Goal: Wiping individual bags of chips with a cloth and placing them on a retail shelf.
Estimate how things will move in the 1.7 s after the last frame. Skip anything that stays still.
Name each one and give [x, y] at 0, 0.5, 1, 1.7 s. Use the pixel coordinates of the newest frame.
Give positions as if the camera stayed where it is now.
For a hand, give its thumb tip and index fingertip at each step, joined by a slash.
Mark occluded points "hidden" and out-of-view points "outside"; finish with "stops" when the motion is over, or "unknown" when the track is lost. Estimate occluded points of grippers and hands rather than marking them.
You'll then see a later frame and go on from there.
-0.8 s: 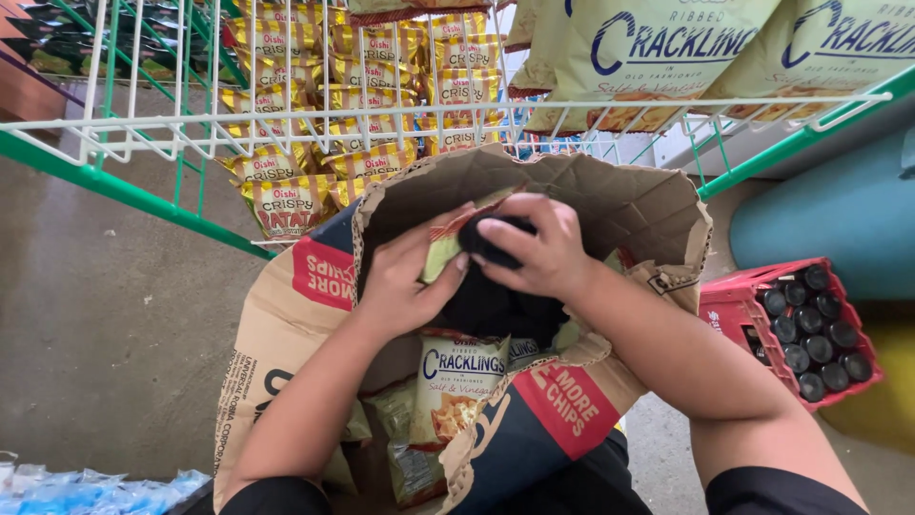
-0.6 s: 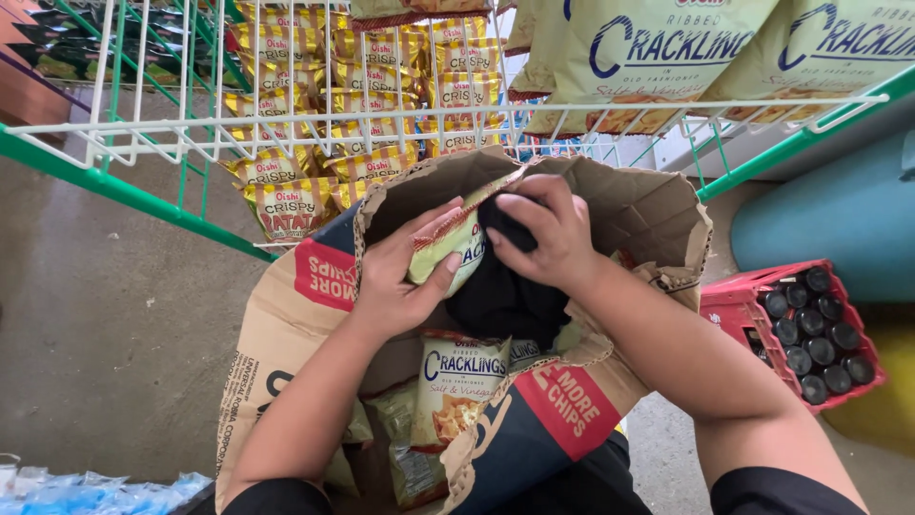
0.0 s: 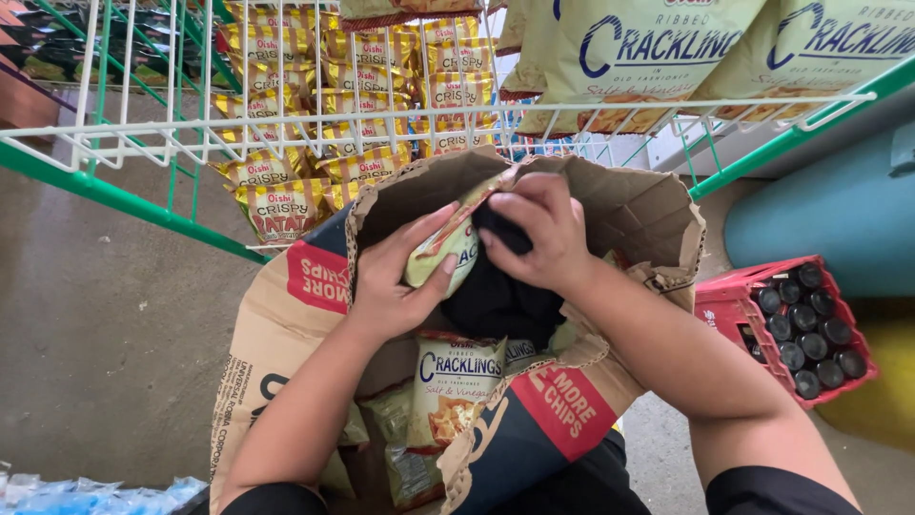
pale green Cracklings chip bag: [449, 243] [453, 247] [457, 262] [464, 260]
left hand: [453, 258]/[450, 213] [448, 261]/[451, 225] [458, 293]/[482, 218] [450, 294]/[474, 218]
right hand: [482, 234]/[491, 200] [492, 217]/[505, 171] [488, 248]/[505, 203] [484, 237]/[495, 203]

